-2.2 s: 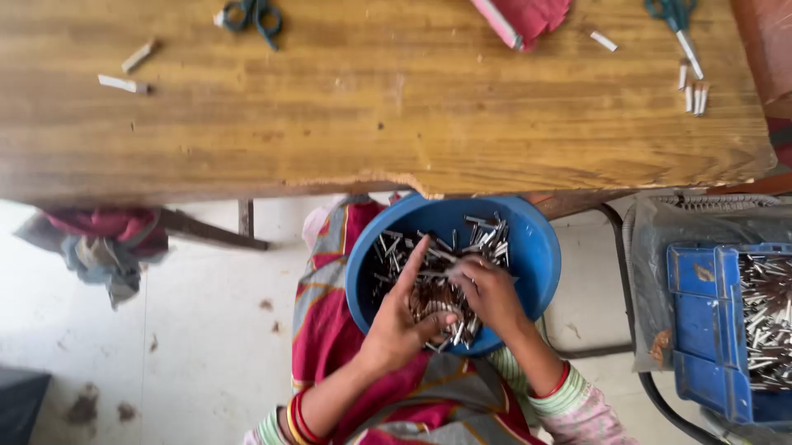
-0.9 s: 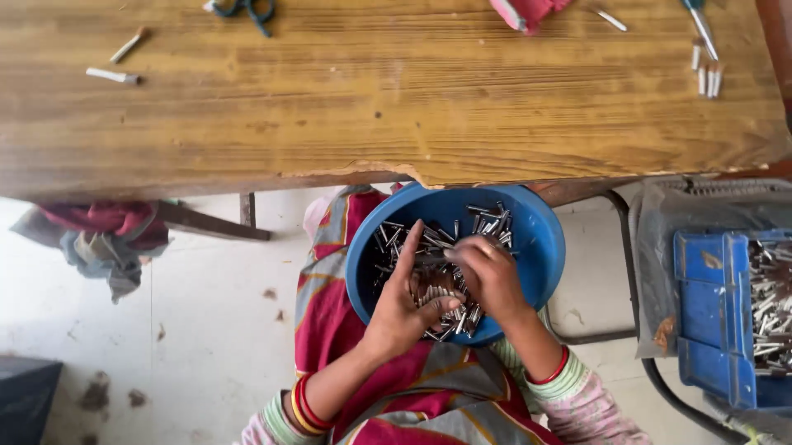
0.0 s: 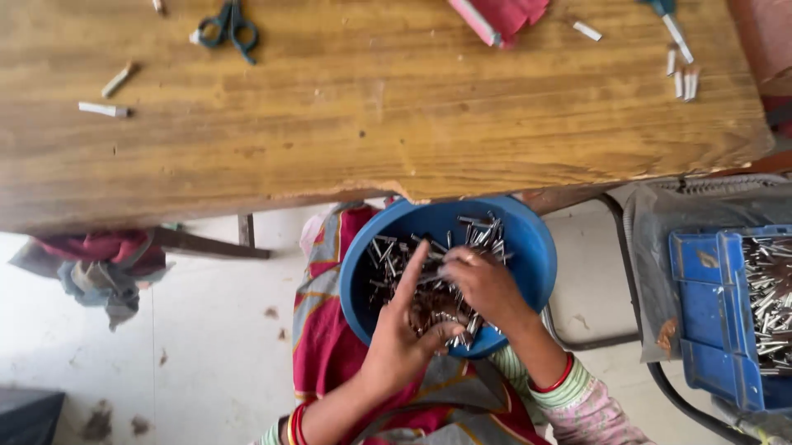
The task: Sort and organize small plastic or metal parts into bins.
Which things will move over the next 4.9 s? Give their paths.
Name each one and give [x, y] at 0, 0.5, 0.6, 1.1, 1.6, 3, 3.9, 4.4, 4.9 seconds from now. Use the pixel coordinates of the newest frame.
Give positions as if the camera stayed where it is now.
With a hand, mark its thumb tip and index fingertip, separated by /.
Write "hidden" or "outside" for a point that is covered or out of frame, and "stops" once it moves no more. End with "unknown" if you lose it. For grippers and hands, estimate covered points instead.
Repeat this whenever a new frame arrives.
metal comb: [443, 272] [461, 276] [461, 276] [447, 277] [428, 287] [427, 280] hidden hidden hidden
bunch of small brush heads: [436, 314] [418, 329] [417, 340] [399, 314] [419, 311] [417, 298] [453, 313] hidden hidden
left hand: [460, 331]/[424, 248] [415, 316]/[423, 311] [414, 333]/[417, 314] [400, 296]/[398, 282] [437, 316]/[396, 246] [438, 306]/[389, 234] [474, 320]/[458, 260] outside/[758, 250] [361, 290]/[365, 248]
right hand: [456, 275]/[443, 273] [404, 362]/[398, 290] [407, 362]/[384, 314] [448, 291]/[440, 278] [443, 286]/[434, 280] [440, 274]/[437, 268] [438, 309]/[437, 280] unknown

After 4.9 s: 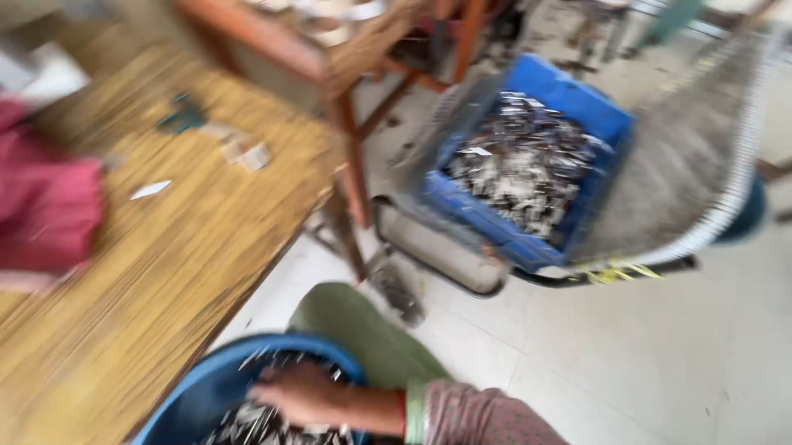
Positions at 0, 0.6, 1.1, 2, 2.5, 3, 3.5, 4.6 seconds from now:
metal comb: hidden [319, 348] [319, 348] [241, 386] [228, 401] [210, 422] stops
bunch of small brush heads: hidden hidden hidden hidden [294, 404] [269, 421] [283, 413] [290, 427]
left hand: [273, 423]/[244, 391] [294, 404]/[274, 388] [277, 394]/[290, 376] [320, 422]/[312, 405] [301, 396]/[299, 379] [293, 405]/[285, 379] [297, 405]/[284, 383] [295, 400]/[295, 375]
right hand: [278, 396]/[262, 393] [246, 436]/[211, 401] [269, 441]/[220, 427] [273, 380]/[255, 368] [282, 392]/[268, 391] outside/[216, 423] [272, 408]/[260, 407] outside/[222, 433]

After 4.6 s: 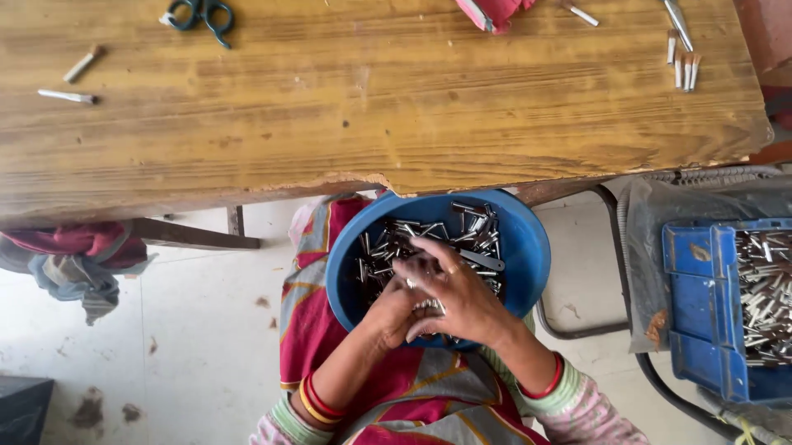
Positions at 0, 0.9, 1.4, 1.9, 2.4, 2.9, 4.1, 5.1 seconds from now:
metal comb: [475, 258] [475, 258] [475, 258] [475, 258] [475, 258] [475, 258] [431, 274] [439, 278]
bunch of small brush heads: [426, 303] [460, 259] [468, 269] [448, 349] [383, 288] [415, 340] [425, 305] [421, 296]
left hand: [429, 284]/[434, 264] [422, 327]/[433, 315] [423, 305]/[433, 277] [456, 350]/[457, 285] [403, 287]/[396, 254] [421, 323]/[422, 295] [441, 308]/[401, 232] [443, 308]/[404, 233]
right hand: [419, 318]/[406, 266] [475, 240]/[476, 248] [478, 234]/[470, 250] [422, 323]/[444, 326] [437, 285]/[440, 248] [408, 348]/[390, 303] [450, 270]/[441, 267] [455, 275]/[445, 269]

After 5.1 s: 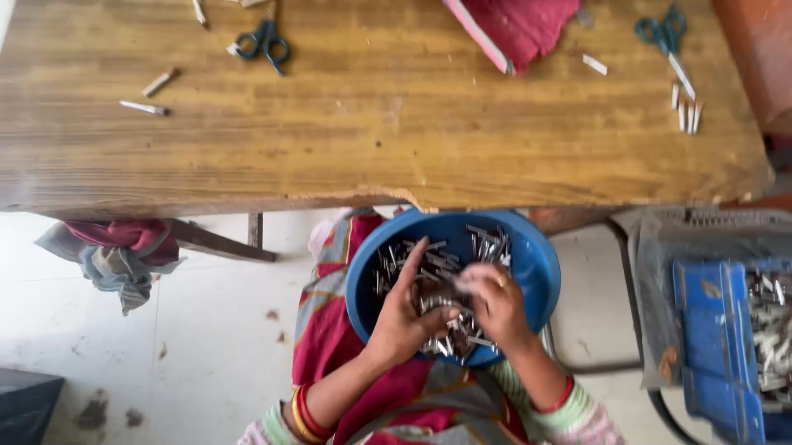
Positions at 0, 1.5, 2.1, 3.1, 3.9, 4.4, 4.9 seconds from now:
metal comb: [450, 288] [478, 276] [451, 265] [428, 269] [430, 264] [434, 287] [438, 310]
bunch of small brush heads: [433, 303] [427, 330] [406, 314] [423, 299] [425, 299] [424, 304] [415, 301]
left hand: [454, 315]/[418, 243] [421, 323]/[429, 310] [412, 297]/[410, 275] [439, 307]/[403, 237] [441, 313]/[418, 245] [446, 314]/[407, 239] [444, 316]/[413, 243]
right hand: [466, 286]/[456, 279] [416, 353]/[402, 296] [446, 284]/[444, 278] [450, 279]/[440, 273] [450, 285]/[443, 271] [457, 283]/[449, 279] [458, 288]/[450, 286]

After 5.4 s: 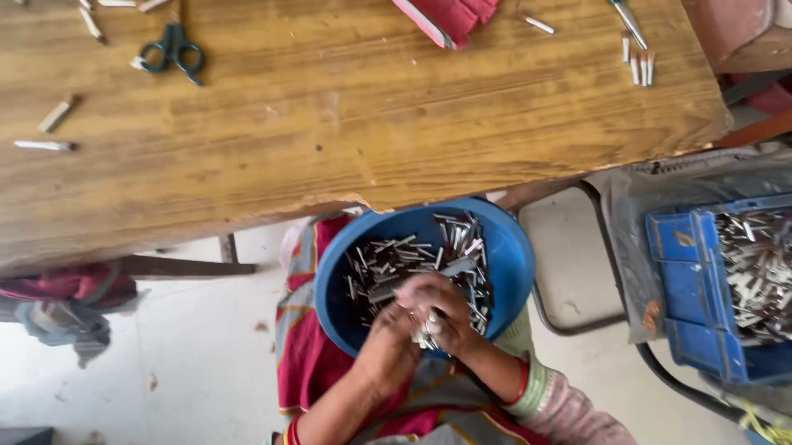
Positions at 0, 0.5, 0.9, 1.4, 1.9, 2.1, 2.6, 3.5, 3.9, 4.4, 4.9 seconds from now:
metal comb: [421, 279] [426, 278] [431, 261] [424, 280] [416, 275] [423, 306] [431, 290] [435, 303] [443, 265] [443, 265] [423, 266]
bunch of small brush heads: [421, 326] [392, 321] [392, 312] [416, 312] [410, 308] [398, 301] [399, 300] [396, 303] [417, 329] [416, 321] [391, 315]
left hand: [419, 304]/[425, 290] [401, 310]/[404, 285] [398, 299]/[387, 263] [427, 317]/[388, 245] [429, 318]/[388, 245] [423, 309]/[381, 241] [428, 311]/[395, 240] [433, 315]/[391, 242] [421, 303]/[424, 291] [416, 309]/[420, 288] [394, 293]/[392, 263]
right hand: [424, 336]/[400, 297] [423, 300]/[422, 277] [440, 276]/[439, 267] [438, 278]/[428, 276] [439, 272]/[430, 271] [443, 282]/[435, 281] [442, 281]/[436, 278] [445, 281]/[435, 281] [410, 345]/[395, 303] [404, 349]/[378, 292] [425, 286]/[416, 272]

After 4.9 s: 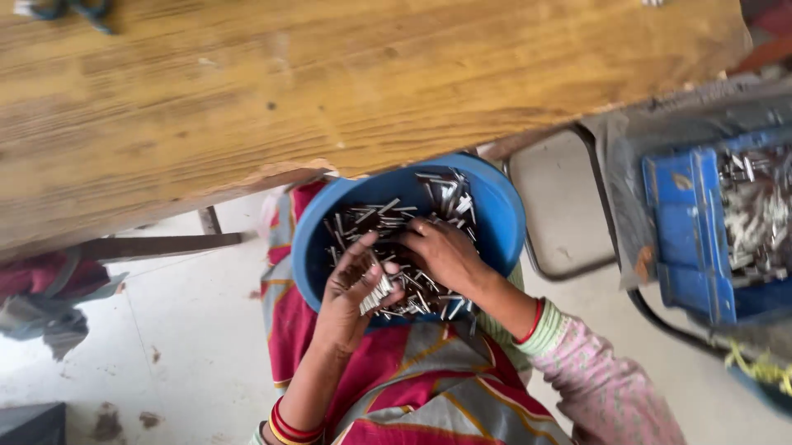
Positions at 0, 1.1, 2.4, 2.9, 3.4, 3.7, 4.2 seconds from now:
metal comb: [406, 235] [398, 246] [428, 244] hidden hidden hidden hidden
bunch of small brush heads: [375, 290] [384, 288] [400, 272] [516, 289] hidden hidden hidden
left hand: [375, 268]/[371, 236] [399, 298]/[362, 222] [422, 278]/[414, 239] [538, 290]/[539, 267] [558, 263]/[576, 191] [401, 261]/[381, 181] [379, 240]/[380, 226]
right hand: [410, 256]/[399, 242] [419, 252]/[404, 250] [427, 237]/[424, 241] [472, 292]/[478, 277] [343, 213]/[351, 210] [422, 173]/[413, 168] [440, 191]/[439, 157]

